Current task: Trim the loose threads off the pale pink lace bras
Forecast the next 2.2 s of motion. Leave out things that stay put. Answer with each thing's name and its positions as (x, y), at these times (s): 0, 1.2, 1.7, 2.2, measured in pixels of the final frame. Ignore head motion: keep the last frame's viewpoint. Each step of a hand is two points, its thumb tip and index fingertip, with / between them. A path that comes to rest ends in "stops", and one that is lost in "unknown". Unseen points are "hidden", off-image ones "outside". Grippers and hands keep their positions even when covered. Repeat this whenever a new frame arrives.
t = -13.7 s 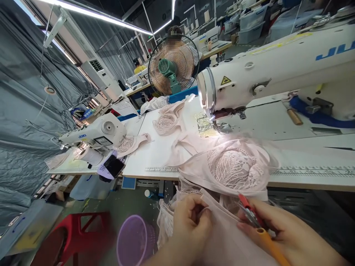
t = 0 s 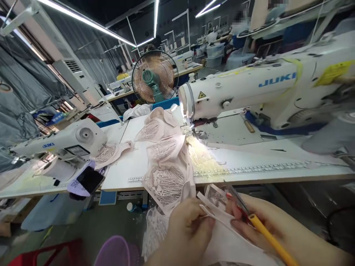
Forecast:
orange-handled cutters: (258, 224) (274, 223) (269, 235) (264, 234)
red thread snips: (235, 205) (253, 207) (251, 205) (244, 212)
pale pink lace bra: (227, 238) (223, 230) (220, 228) (227, 244)
left hand: (208, 217)/(215, 224) (203, 206)/(197, 206) (194, 204)/(193, 190) (227, 221)/(220, 224)
right hand: (223, 222)/(238, 226) (234, 212)/(245, 219) (238, 211)/(243, 217) (233, 219)/(234, 220)

